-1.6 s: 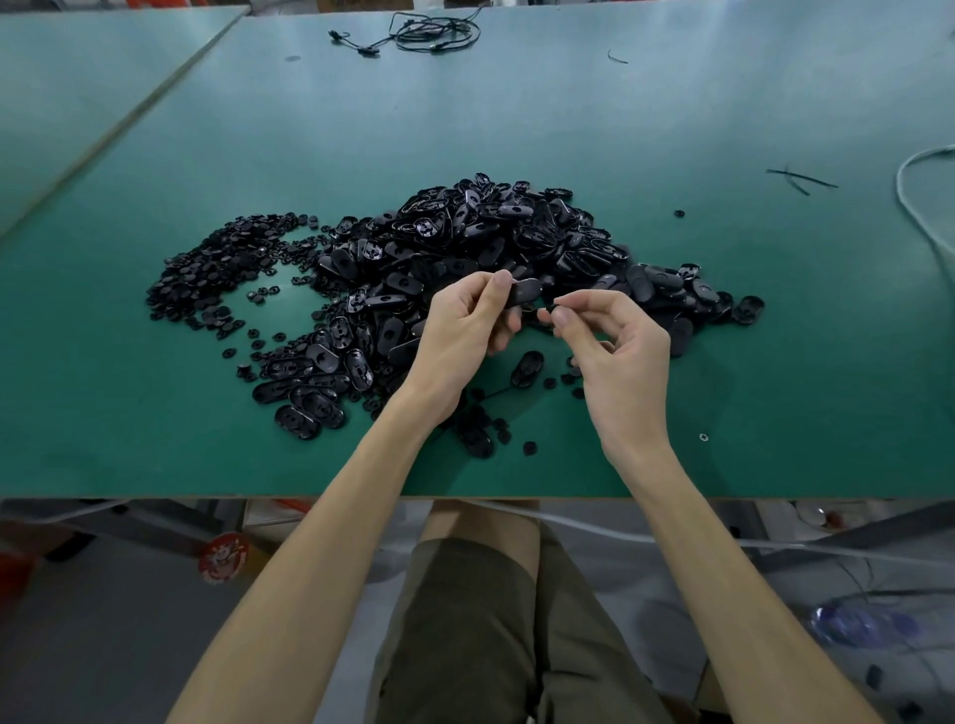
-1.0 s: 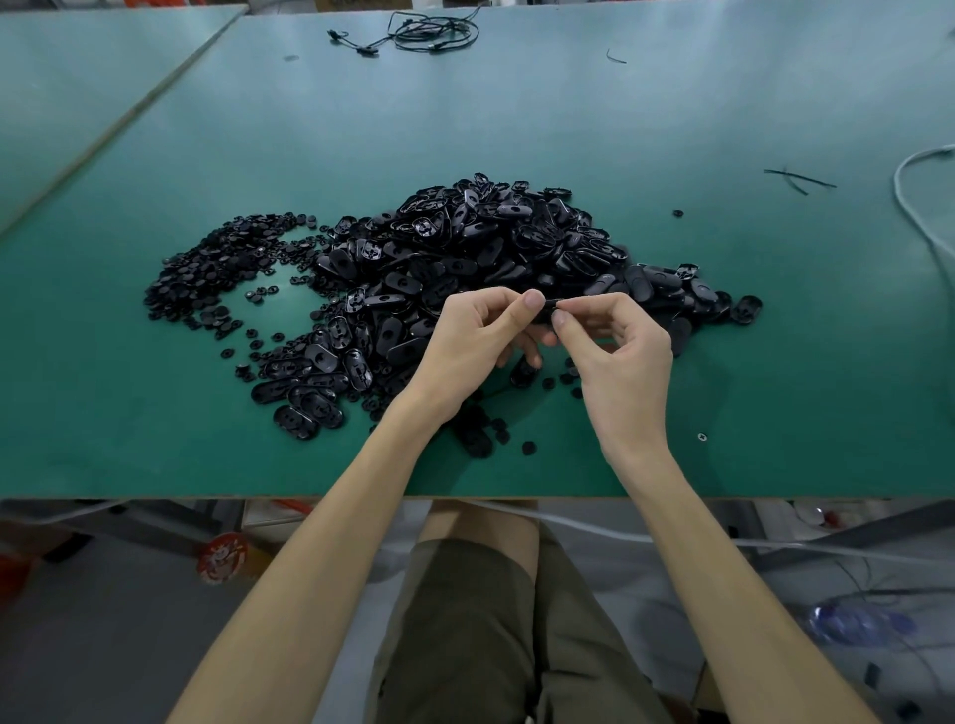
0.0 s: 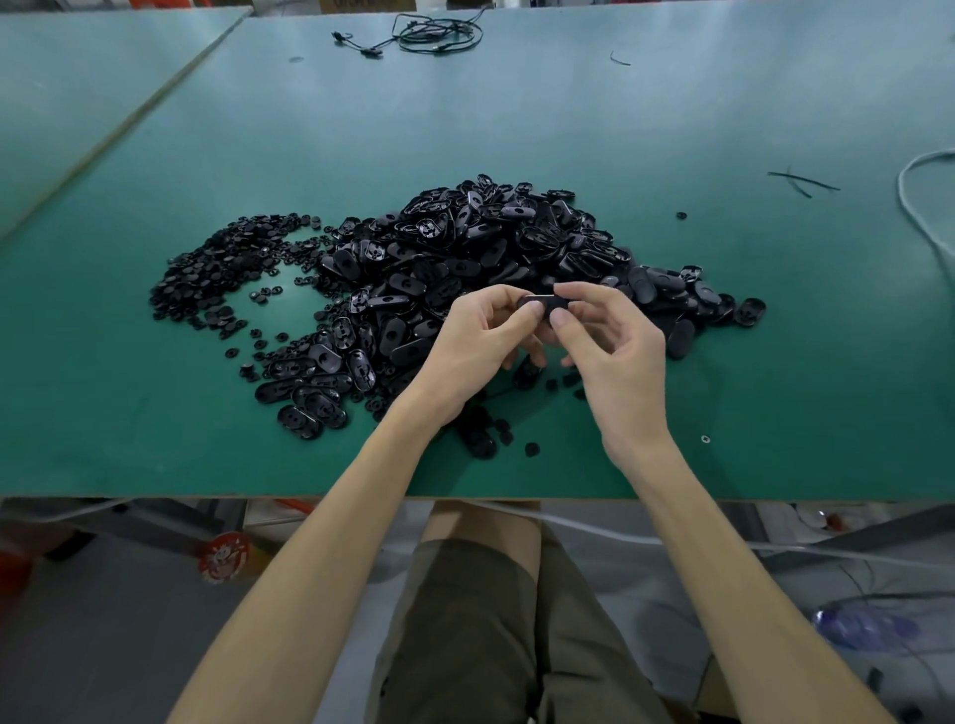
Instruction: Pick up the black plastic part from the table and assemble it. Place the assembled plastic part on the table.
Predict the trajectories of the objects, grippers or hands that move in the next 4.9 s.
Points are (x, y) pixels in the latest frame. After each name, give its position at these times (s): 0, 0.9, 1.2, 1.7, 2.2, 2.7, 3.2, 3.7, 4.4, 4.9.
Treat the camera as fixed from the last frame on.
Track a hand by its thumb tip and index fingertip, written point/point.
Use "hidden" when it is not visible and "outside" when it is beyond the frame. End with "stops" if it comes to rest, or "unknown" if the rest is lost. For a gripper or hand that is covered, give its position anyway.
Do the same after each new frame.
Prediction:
black oval plastic shell: (545, 303) (531, 317) (534, 321) (548, 311) (553, 301) hidden hidden hidden hidden hidden
black oval plastic shell: (527, 373) (527, 373) (527, 373) (527, 373) (527, 373) (527, 373) (533, 353) (540, 333) (486, 297) hidden
left hand: (533, 309)/(543, 317) (531, 328)/(534, 329) (532, 332)/(536, 331) (540, 320)/(544, 323) (537, 302)/(544, 306) (528, 342)/(549, 310) (568, 363)/(551, 332) (551, 342)/(535, 332) (516, 282)/(507, 294) (497, 266)/(493, 312)
right hand: (559, 315)/(559, 290) (547, 327)/(549, 307) (557, 322)/(556, 311) (564, 324)/(564, 300) (579, 317)/(558, 300) (613, 320)/(641, 273) (604, 319)/(612, 287) (576, 336)/(565, 325) (503, 374)/(515, 351) (516, 372)/(526, 365)

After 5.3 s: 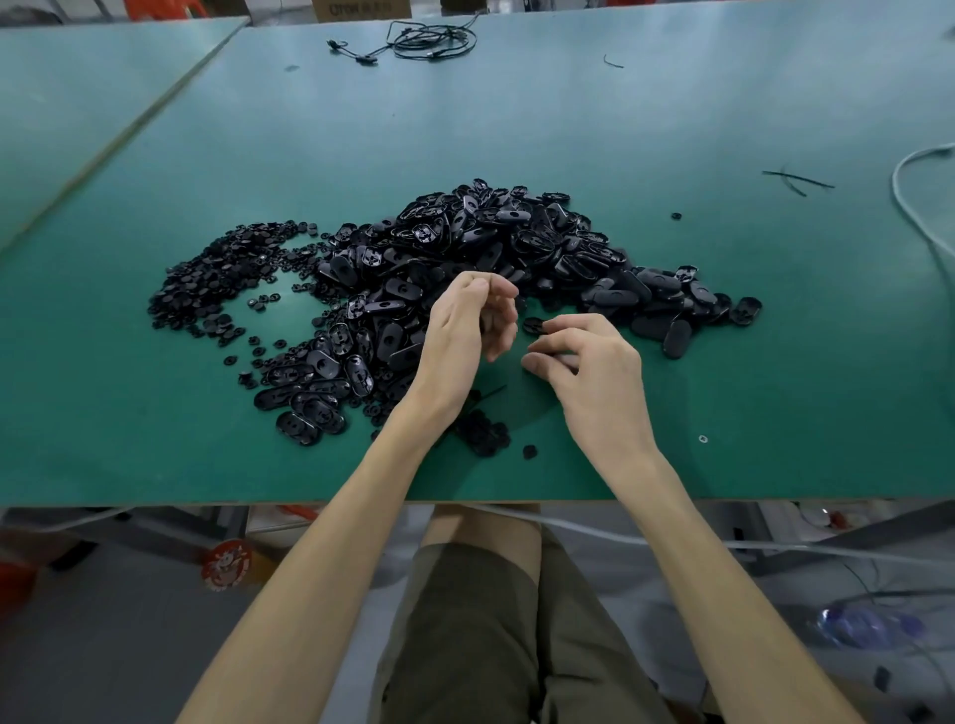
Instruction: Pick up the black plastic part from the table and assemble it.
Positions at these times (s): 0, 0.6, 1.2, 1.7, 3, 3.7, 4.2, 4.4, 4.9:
black oval plastic shell: hidden hidden hidden hidden (498, 313) (536, 323) (549, 314) stops
left hand: (476, 289)/(508, 302) (497, 322)/(531, 326) (547, 325)/(542, 331) (538, 316)/(538, 324) (488, 291)/(515, 257) (518, 308)/(552, 287) (526, 320)/(531, 308) (526, 318)/(531, 307) (540, 328)/(546, 321)
right hand: (531, 359)/(532, 352) (565, 321)/(564, 313) (561, 319)/(558, 315) (578, 311)/(565, 301) (544, 333)/(538, 317) (552, 328)/(546, 314) (574, 321)/(576, 309) (579, 317)/(570, 305) (567, 320)/(556, 308)

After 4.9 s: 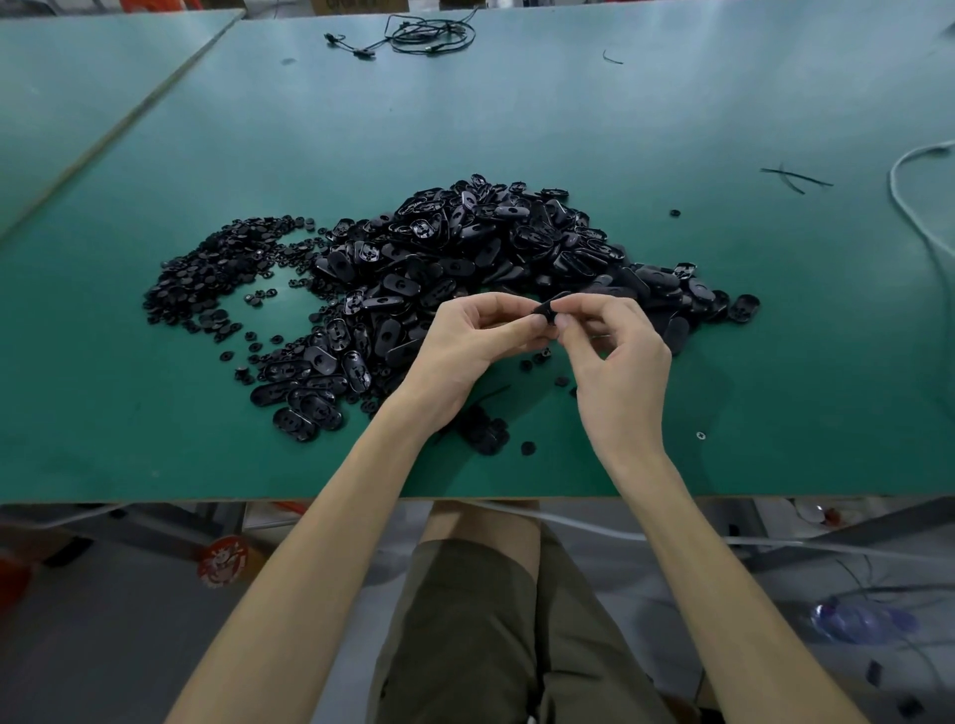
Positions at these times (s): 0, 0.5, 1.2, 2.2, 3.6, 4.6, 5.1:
left hand: (539, 324)/(545, 318) (546, 323)/(554, 318) (537, 311)/(550, 320) (530, 299)/(549, 326) (548, 331)/(547, 334) (541, 325)/(548, 322) (532, 315)/(541, 308)

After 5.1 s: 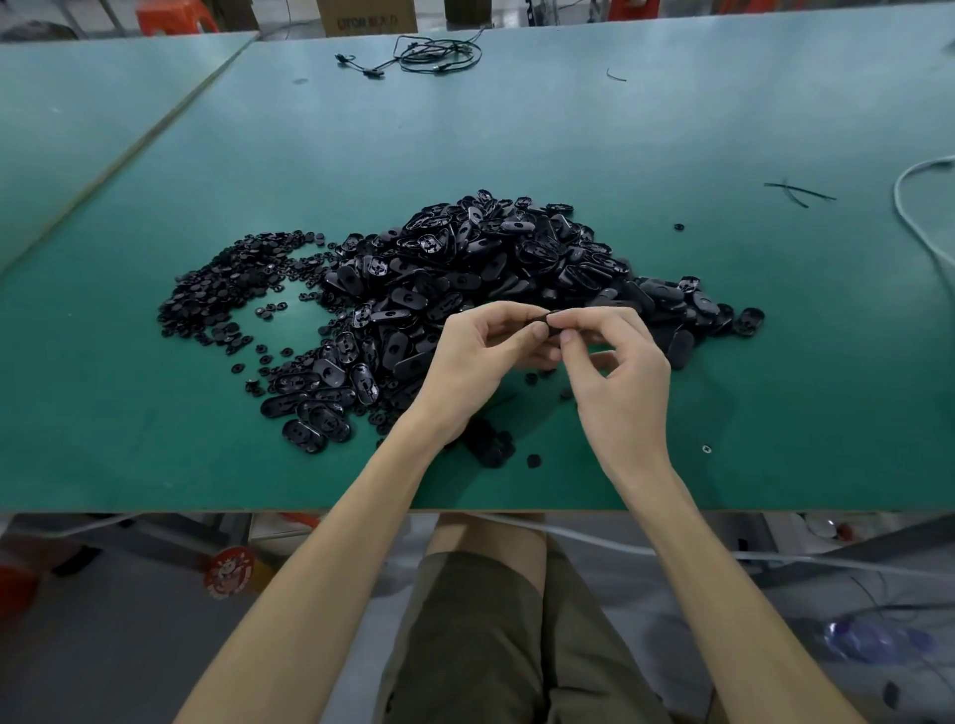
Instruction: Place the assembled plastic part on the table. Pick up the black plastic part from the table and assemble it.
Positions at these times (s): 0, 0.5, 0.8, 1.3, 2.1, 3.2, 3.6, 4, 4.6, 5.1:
black oval plastic shell: hidden (551, 336) (551, 336) (552, 348) (542, 319) (519, 317) (535, 315) (549, 328) stops
left hand: (537, 329)/(546, 321) (547, 362)/(553, 329) (522, 343)/(529, 319) (530, 331)/(524, 340) (520, 307)/(520, 331) (525, 317)/(517, 314) (532, 332)/(527, 315) (535, 339)/(541, 318) (541, 347)/(549, 327) (546, 349)/(549, 330)
right hand: (572, 333)/(554, 321) (605, 331)/(646, 283) (599, 333)/(614, 292) (548, 358)/(563, 331) (563, 350)/(570, 326) (570, 335)/(557, 317) (566, 337)/(570, 326) (571, 335)/(570, 319) (564, 337)/(572, 330) (562, 337)/(574, 335)

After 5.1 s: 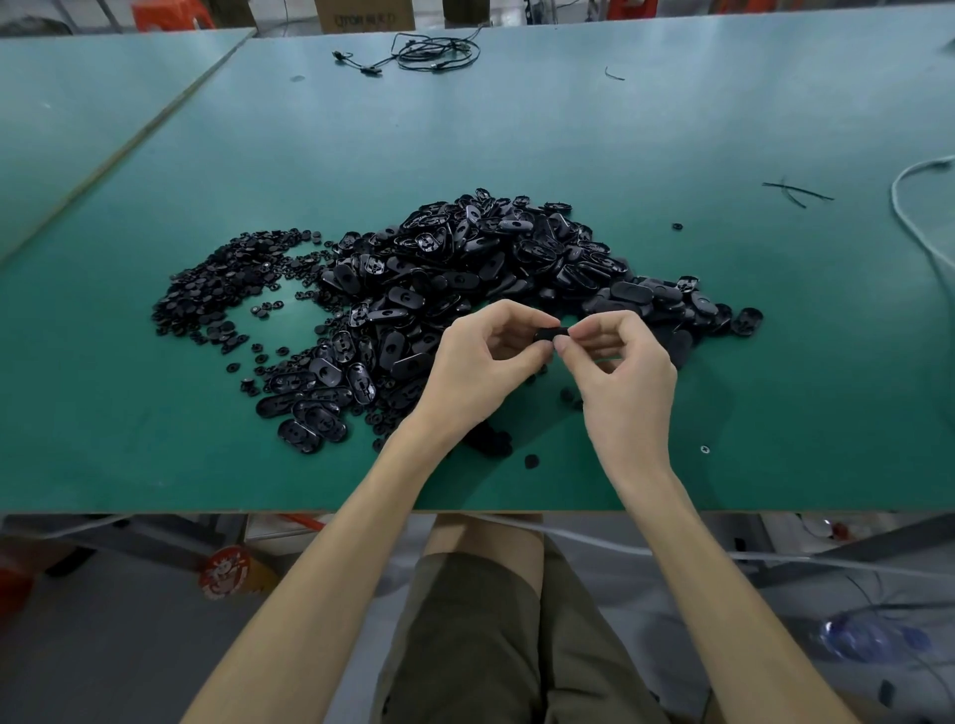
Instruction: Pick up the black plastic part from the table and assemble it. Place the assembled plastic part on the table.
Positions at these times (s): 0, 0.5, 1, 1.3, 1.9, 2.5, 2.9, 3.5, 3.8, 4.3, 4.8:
black oval plastic shell: hidden hidden hidden hidden hidden hidden hidden (503, 333) (512, 336) (526, 326) (543, 327)
left hand: (544, 348)/(547, 329) (541, 346)/(544, 332) (545, 348)/(536, 337) (538, 350)/(536, 339) (538, 341)/(537, 325) (522, 329)/(527, 302) (492, 340)/(512, 307) (508, 340)/(503, 320) (506, 327)/(505, 338) (514, 309)/(525, 330) (522, 334)/(543, 311)
right hand: (560, 337)/(572, 334) (555, 341)/(567, 333) (564, 339)/(559, 326) (555, 344)/(551, 337) (565, 339)/(558, 320) (582, 339)/(562, 317) (603, 336)/(635, 285) (536, 363)/(544, 350) (537, 362)/(545, 361) (541, 346)/(549, 347) (553, 345)/(554, 333)

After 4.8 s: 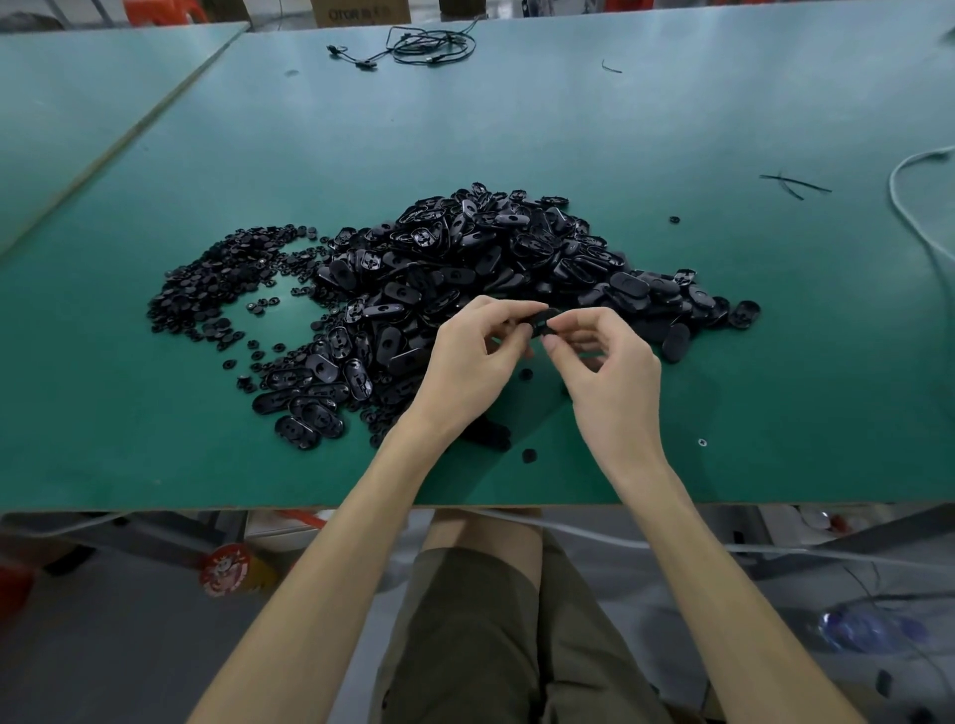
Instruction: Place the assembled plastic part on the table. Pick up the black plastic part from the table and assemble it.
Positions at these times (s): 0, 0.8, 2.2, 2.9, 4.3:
left hand: (519, 329)/(540, 306) (536, 334)/(549, 317) (539, 340)/(548, 321) (524, 333)/(525, 321) (523, 344)/(529, 329)
right hand: (550, 339)/(551, 327) (561, 333)/(562, 328) (561, 334)/(562, 335) (555, 331)/(543, 305) (543, 341)/(544, 332)

